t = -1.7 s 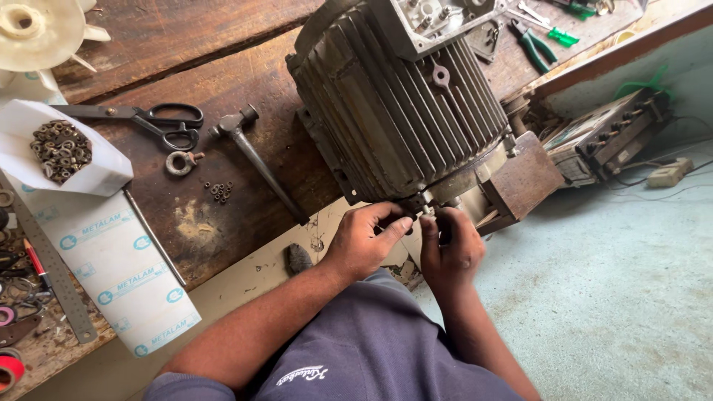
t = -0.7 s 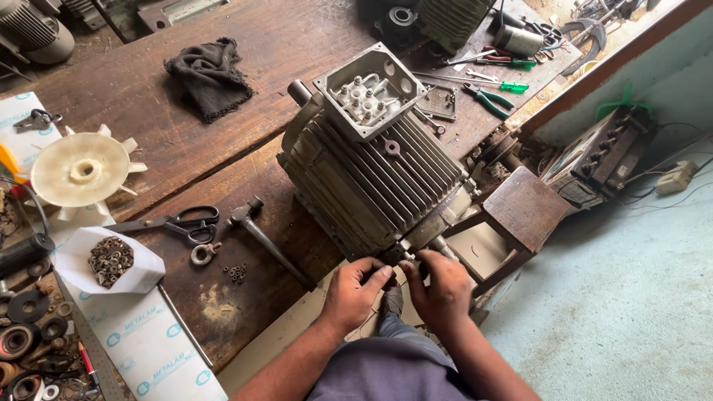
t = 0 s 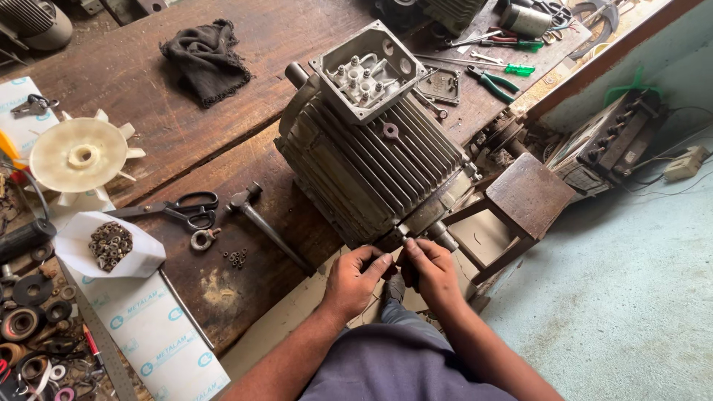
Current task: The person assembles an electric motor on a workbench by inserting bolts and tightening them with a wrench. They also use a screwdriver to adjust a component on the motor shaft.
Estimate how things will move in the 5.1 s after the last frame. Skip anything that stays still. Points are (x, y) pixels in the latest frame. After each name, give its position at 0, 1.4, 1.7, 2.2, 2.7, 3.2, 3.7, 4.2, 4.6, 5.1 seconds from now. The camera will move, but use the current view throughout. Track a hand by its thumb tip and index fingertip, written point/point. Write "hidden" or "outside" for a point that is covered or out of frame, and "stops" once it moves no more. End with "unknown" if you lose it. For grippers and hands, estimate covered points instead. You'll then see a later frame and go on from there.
steel hex bolt: (403, 238) (392, 235) (388, 241) (383, 241) (391, 240) (382, 243) (375, 244) (389, 240) (400, 239) (400, 239)
steel hex bolt: (476, 177) (461, 175) (460, 174) (467, 177) stops
steel hex bolt: hidden hidden hidden hidden hidden (430, 215) (420, 219) (420, 241) (391, 271) (378, 246)
left hand: (387, 258)/(391, 263) (369, 241)/(362, 259) (362, 243)/(370, 253) (355, 253)/(361, 255) (363, 254)/(360, 266) (355, 260)/(350, 272) (341, 258)/(344, 262) (352, 244)/(357, 255) (349, 261)/(339, 268) (374, 244)/(378, 237)
right hand: (404, 245)/(401, 260) (450, 191)/(439, 183) (440, 186)/(441, 182) (425, 137)/(427, 133) (385, 114)/(383, 111) (436, 224)/(431, 218) (428, 226)/(425, 221) (428, 249)/(422, 244) (397, 279)/(391, 273) (384, 255)/(376, 252)

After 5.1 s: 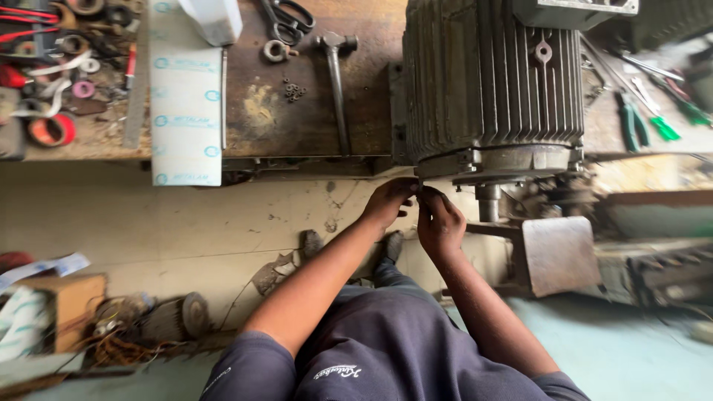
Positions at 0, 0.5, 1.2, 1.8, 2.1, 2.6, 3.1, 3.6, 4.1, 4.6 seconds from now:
steel hex bolt: (420, 184) (432, 186) (436, 190) (438, 199) (440, 199) hidden hidden hidden hidden hidden
left hand: (416, 181)/(422, 181) (435, 185)/(442, 186) (438, 184)/(445, 187) (439, 189)/(448, 196) (446, 192)/(448, 197) (434, 189)/(431, 193) (401, 183)/(402, 189) (379, 193)/(367, 190) (378, 187)/(384, 185) (390, 178)/(398, 176)
right hand: (423, 193)/(419, 183) (435, 201)/(426, 190) (441, 199)/(436, 190) (433, 188)/(436, 195) (431, 202)/(431, 204) (445, 236)/(452, 236) (546, 171)/(550, 169) (539, 104)/(543, 102) (544, 94)/(548, 89) (571, 142)/(561, 143)

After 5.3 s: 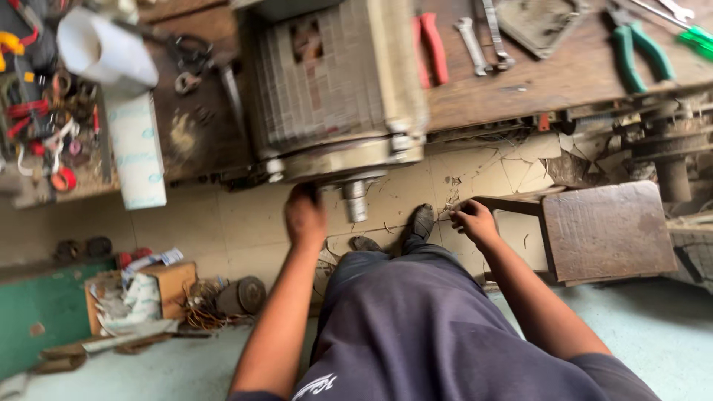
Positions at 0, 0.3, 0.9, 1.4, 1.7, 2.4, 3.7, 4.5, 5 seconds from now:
steel hex bolt: (452, 212) hidden hidden hidden hidden hidden (340, 278) (396, 166) (390, 169)
left hand: (320, 178)/(312, 177) (336, 200)/(339, 203) (335, 262)/(342, 259) (299, 256)/(276, 269) (314, 249)/(294, 269) (305, 249)/(285, 271) (286, 277)/(283, 273) (392, 159)/(393, 151) (387, 166)/(393, 162)
right hand: (442, 203)/(444, 203) (398, 229)/(401, 225) (328, 256)/(327, 248) (333, 227)/(304, 220) (349, 215)/(320, 207) (293, 174)/(284, 162) (361, 294)/(348, 284) (398, 177)/(400, 168) (392, 169)/(400, 162)

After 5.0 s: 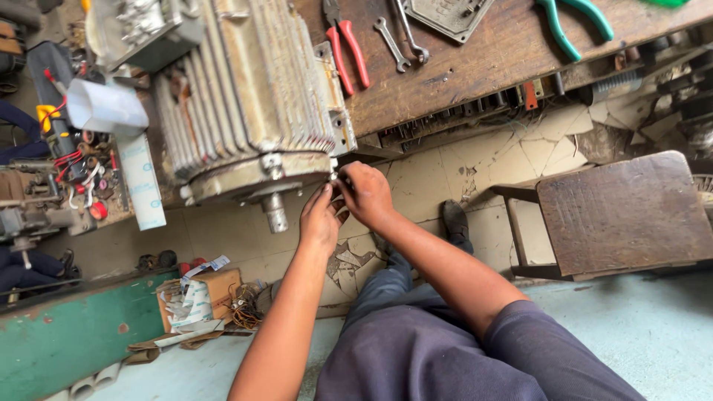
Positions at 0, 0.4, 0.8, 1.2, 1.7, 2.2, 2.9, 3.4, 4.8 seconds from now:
steel hex bolt: (333, 178) (335, 191) (337, 195) (336, 196) (335, 198) (340, 197) (340, 191) (346, 179) (360, 167)
left hand: (329, 176)/(339, 171) (326, 189)/(336, 186) (331, 204)/(338, 196) (331, 202)/(337, 194) (331, 205)/(333, 197) (339, 204)/(349, 201) (326, 200)/(339, 193) (341, 185)/(350, 179) (298, 183)/(315, 182)
right hand: (334, 179)/(339, 171) (336, 189)/(350, 183) (350, 179)/(349, 173) (338, 181)/(341, 191) (332, 186)/(332, 194) (335, 188)/(335, 194) (330, 181)/(334, 188) (344, 168)/(352, 165) (367, 153)/(356, 167)

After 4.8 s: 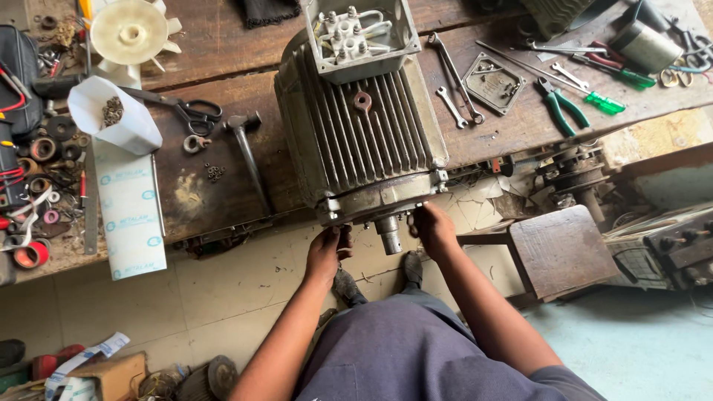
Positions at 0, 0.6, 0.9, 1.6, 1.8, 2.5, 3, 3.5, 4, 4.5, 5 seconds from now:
left hand: (337, 223)/(350, 223) (338, 226)/(339, 228) (335, 223)/(350, 226) (337, 222)/(349, 225) (334, 222)/(349, 228) (336, 214)/(353, 213) (339, 214)/(344, 214) (338, 212)/(349, 217) (335, 213)/(351, 215) (341, 223)/(329, 215) (336, 215)/(348, 215)
right hand: (425, 193)/(416, 205) (418, 193)/(408, 203) (413, 200)/(418, 199) (414, 205)/(419, 201) (414, 205)/(419, 206) (413, 198)/(419, 196) (416, 190)/(410, 194) (408, 199)/(415, 196) (414, 194)/(413, 189) (417, 189)/(406, 203) (413, 194)/(413, 194)

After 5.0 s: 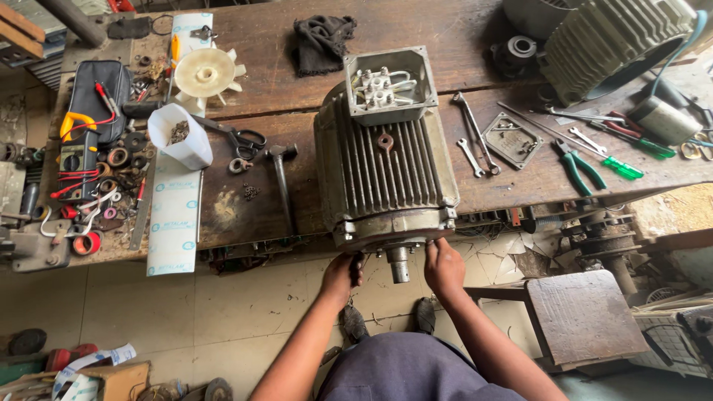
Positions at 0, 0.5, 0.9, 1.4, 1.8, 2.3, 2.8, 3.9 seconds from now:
left hand: (354, 247)/(365, 247) (356, 250)/(365, 251) (355, 248)/(364, 255) (362, 253)/(351, 249) (354, 247)/(364, 250) (354, 248)/(365, 253) (357, 255)/(348, 253) (355, 249)/(363, 250)

